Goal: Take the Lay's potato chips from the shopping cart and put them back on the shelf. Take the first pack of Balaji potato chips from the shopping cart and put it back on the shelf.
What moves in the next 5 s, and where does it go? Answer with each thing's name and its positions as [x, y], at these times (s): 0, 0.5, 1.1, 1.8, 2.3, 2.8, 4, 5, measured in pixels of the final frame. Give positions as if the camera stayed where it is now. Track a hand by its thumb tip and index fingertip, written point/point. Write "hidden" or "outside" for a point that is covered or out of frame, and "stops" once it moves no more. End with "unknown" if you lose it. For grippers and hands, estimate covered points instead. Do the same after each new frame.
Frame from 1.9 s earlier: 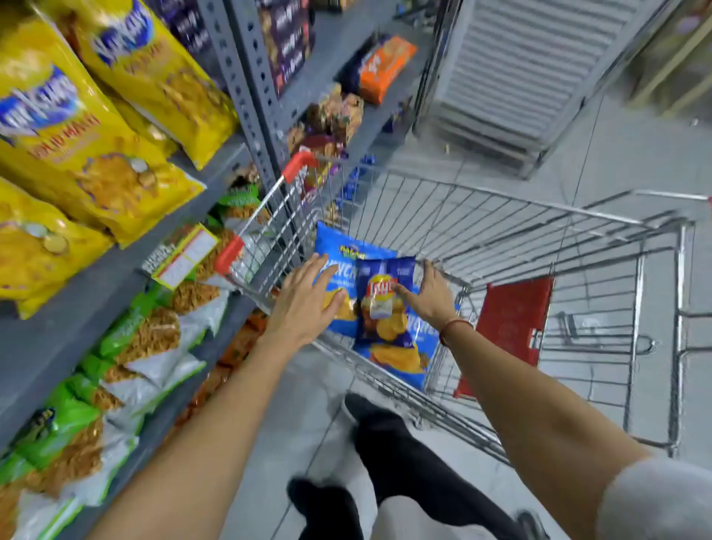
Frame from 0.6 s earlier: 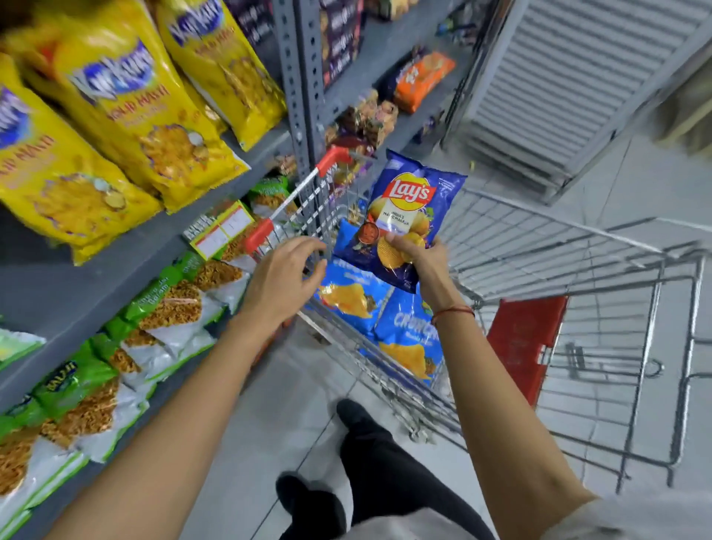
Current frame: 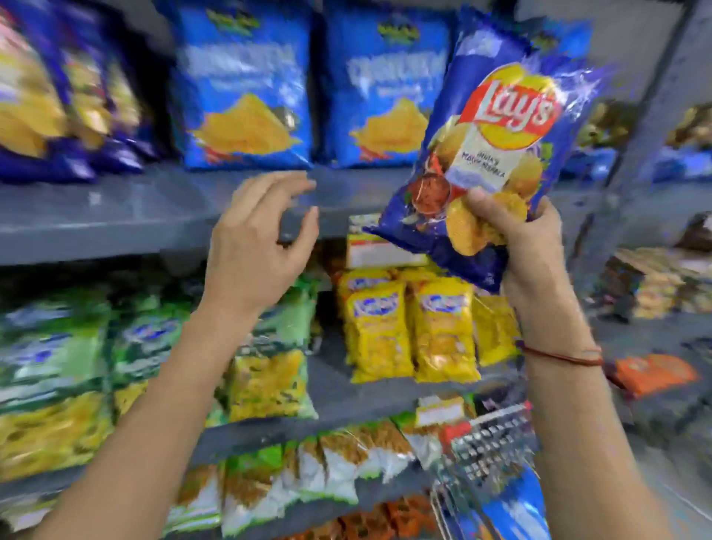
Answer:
dark blue Lay's chip bag: [489, 150] [158, 52] [33, 93] outside [26, 87] stops
blue Balaji Crunchem chip bag: [512, 512] [512, 512] [512, 512] [512, 512] [512, 512] [512, 512] [532, 529] [697, 214]
left hand: [308, 209]/[308, 186] [50, 192]/[43, 206] [32, 197]/[50, 224] [29, 198]/[52, 219] [237, 252]/[238, 237] [456, 435]/[450, 431] [529, 477]/[507, 485] [655, 187]/[623, 181]
right hand: [465, 197]/[480, 177] [152, 107]/[176, 80] [28, 127]/[81, 101] [38, 117]/[115, 125] [332, 230]/[343, 210] [547, 454]/[556, 452] [546, 532]/outside outside

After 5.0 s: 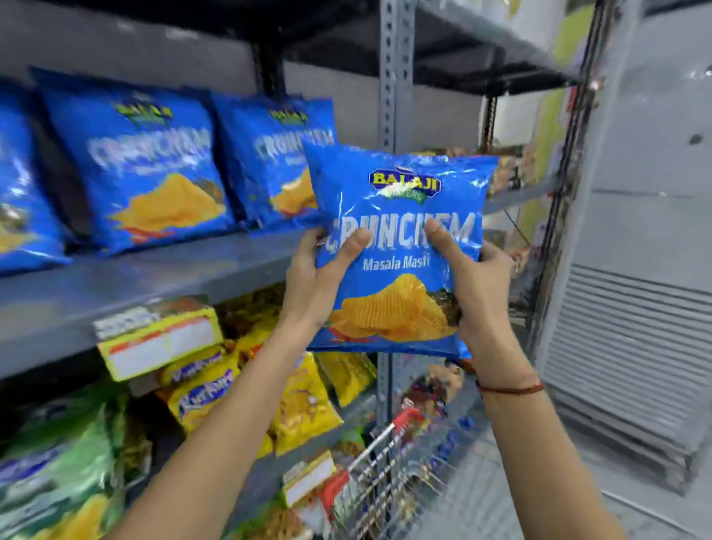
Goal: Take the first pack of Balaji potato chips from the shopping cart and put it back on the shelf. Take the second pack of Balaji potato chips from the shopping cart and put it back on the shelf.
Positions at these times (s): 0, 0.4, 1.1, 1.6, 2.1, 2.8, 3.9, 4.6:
blue Balaji Crunchem chip bag: [395, 252] [216, 133] [153, 170] [141, 170] stops
blue Balaji Crunchem chip bag: outside outside outside outside outside outside [503, 479] [282, 233]
left hand: [363, 236]/[355, 229] [179, 123]/[165, 123] [126, 173]/[89, 174] [294, 288]/[282, 263] [451, 527]/[440, 498] outside [496, 520]/[471, 491] [238, 320]/[218, 256]
right hand: [425, 231]/[426, 239] [249, 99]/[267, 116] [195, 168]/[220, 173] [366, 266]/[362, 264] [519, 527]/[525, 539] outside [532, 488]/[522, 510] [336, 231]/[334, 259]

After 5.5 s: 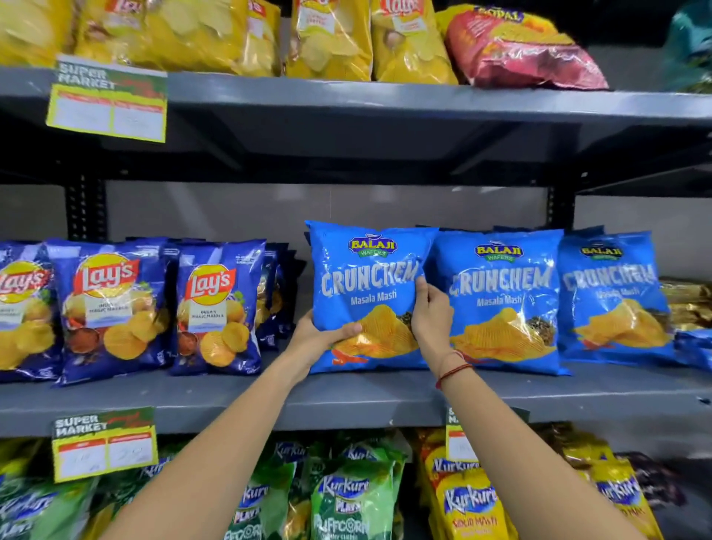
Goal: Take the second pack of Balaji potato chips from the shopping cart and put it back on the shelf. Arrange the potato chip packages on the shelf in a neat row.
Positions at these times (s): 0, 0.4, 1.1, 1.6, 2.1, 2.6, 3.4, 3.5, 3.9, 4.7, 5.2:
dark blue Lay's chip bag: [217, 308] [217, 308] [217, 308] [216, 306] [210, 302] [208, 302] [194, 306] stops
left hand: [360, 329]/[342, 309] [358, 326]/[344, 314] [227, 372]/[206, 350] [201, 405]/[185, 391] [202, 407]/[186, 390] [196, 401]/[181, 388] [356, 297]/[349, 292] [359, 303]/[347, 289] [354, 309]/[336, 287] [480, 297]/[455, 268] [487, 298]/[470, 294]
right hand: [421, 276]/[418, 307] [415, 281]/[413, 309] [281, 312]/[306, 291] [214, 352]/[247, 333] [210, 352]/[244, 327] [224, 337]/[257, 312] [384, 273]/[408, 271] [381, 274]/[403, 269] [379, 277]/[396, 267] [533, 272]/[564, 258] [513, 284]/[520, 279]

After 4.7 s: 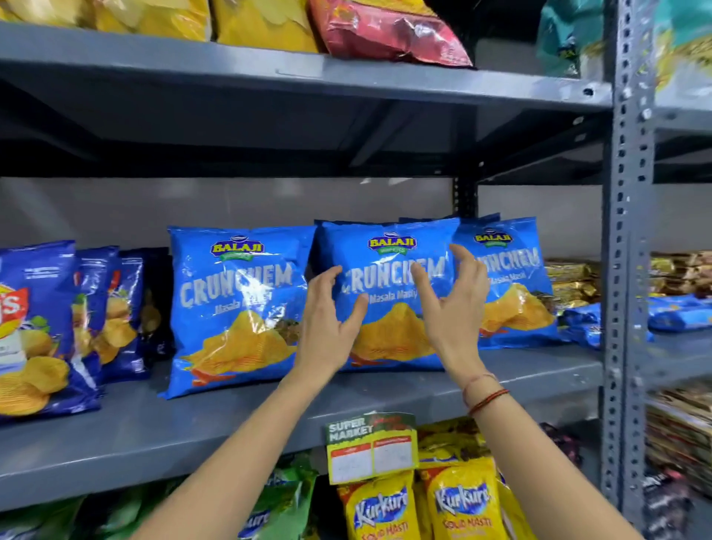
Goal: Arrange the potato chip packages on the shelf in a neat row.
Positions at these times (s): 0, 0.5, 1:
left hand: [366, 294]/[341, 265] [379, 294]/[365, 291] [388, 305]/[351, 294]
right hand: [416, 264]/[447, 247] [405, 278]/[417, 271] [413, 281]/[426, 272]

